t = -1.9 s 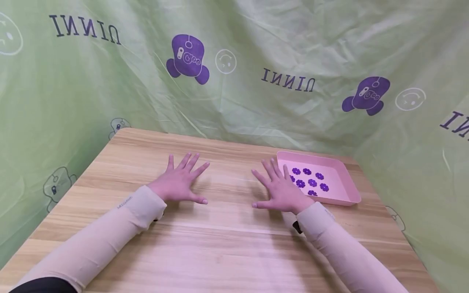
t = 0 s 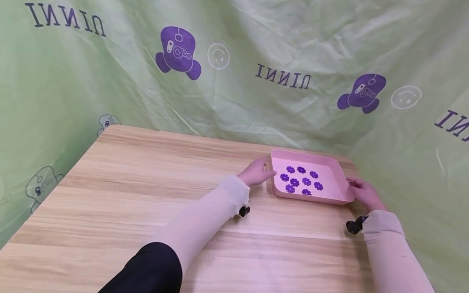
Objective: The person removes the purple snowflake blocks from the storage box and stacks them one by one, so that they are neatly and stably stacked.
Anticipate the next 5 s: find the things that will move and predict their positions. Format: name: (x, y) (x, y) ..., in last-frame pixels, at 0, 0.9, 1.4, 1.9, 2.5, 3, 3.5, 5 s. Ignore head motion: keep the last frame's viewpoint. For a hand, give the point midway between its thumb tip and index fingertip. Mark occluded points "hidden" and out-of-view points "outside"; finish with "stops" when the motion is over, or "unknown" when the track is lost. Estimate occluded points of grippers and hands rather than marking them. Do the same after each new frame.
pink plastic tray: (311, 177) (287, 178) (268, 184) (249, 188) (234, 192) (232, 193) (230, 190) (230, 190)
purple snowflake block: (284, 177) (284, 177) (284, 177) (284, 177) (284, 177) (284, 177) (284, 177) (206, 189)
left hand: (274, 167) (251, 177) (229, 183) (207, 189) (189, 193) (188, 195) (207, 197) (207, 188)
right hand: (350, 183) (326, 186) (301, 184) (284, 196) (271, 201) stops

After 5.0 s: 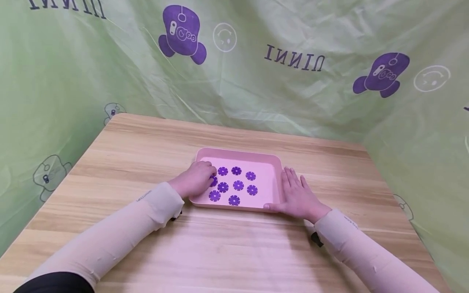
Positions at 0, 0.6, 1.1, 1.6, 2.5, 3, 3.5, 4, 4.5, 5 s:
purple snowflake block: (213, 181) (210, 170) (189, 157) (170, 164) (159, 170) stops
left hand: (214, 178) (207, 168) (183, 156) (165, 164) (153, 170) (152, 169) (187, 164) (208, 173) (216, 189) (213, 198)

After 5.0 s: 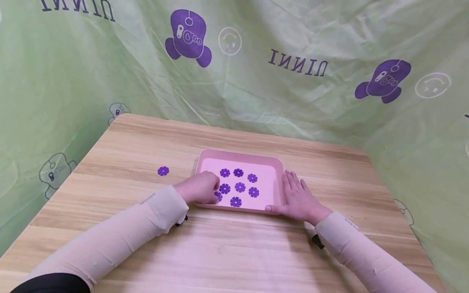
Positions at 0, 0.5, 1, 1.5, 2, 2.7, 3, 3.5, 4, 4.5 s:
purple snowflake block: (218, 196) (217, 197) (217, 197) (215, 174) (199, 163) (181, 160) (170, 159) (161, 167) stops
left hand: (215, 198) (214, 198) (214, 192) (210, 173) (193, 163) (175, 160) (165, 159) (156, 164) stops

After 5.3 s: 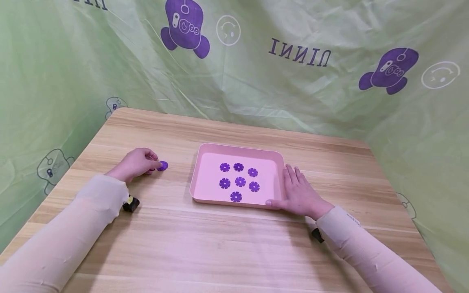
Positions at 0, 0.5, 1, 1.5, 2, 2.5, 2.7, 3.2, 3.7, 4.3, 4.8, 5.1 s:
purple snowflake block: (225, 183) (225, 183) (225, 183) (225, 183) (225, 183) (225, 183) (226, 184) (225, 186) (225, 174) (209, 160) (194, 158) (181, 154)
left hand: (158, 164) (160, 168) (164, 158) (202, 159) (225, 180) (226, 184) (224, 185) (223, 181) (221, 173) (202, 160) (188, 158) (175, 154)

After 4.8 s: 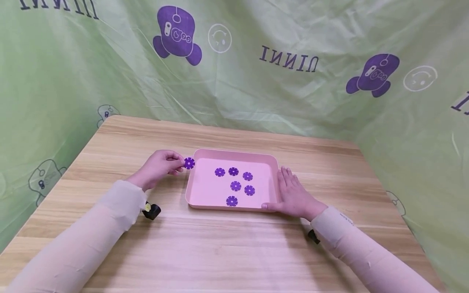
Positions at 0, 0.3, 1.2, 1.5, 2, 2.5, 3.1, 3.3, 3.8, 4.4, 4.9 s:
purple snowflake block: (189, 163) (175, 159) (151, 163) (153, 167) (155, 170) stops
left hand: (183, 163) (169, 160) (144, 163) (145, 167) (147, 171) (148, 171) (149, 171) (151, 172) (155, 173) (160, 174) (160, 174)

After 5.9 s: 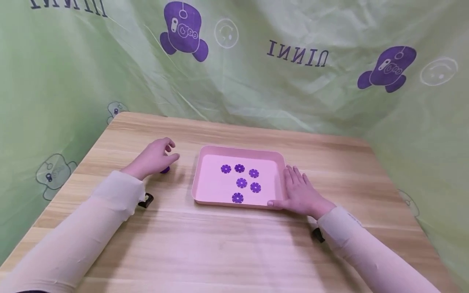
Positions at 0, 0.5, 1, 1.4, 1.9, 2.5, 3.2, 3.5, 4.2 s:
purple snowflake block: (226, 168) (226, 168) (226, 168) (226, 168) (228, 168) (229, 167) (207, 154) (198, 154) (173, 157)
left hand: (175, 152) (209, 148) (230, 159) (226, 167) (225, 170) (226, 164) (202, 151) (192, 152) (168, 154)

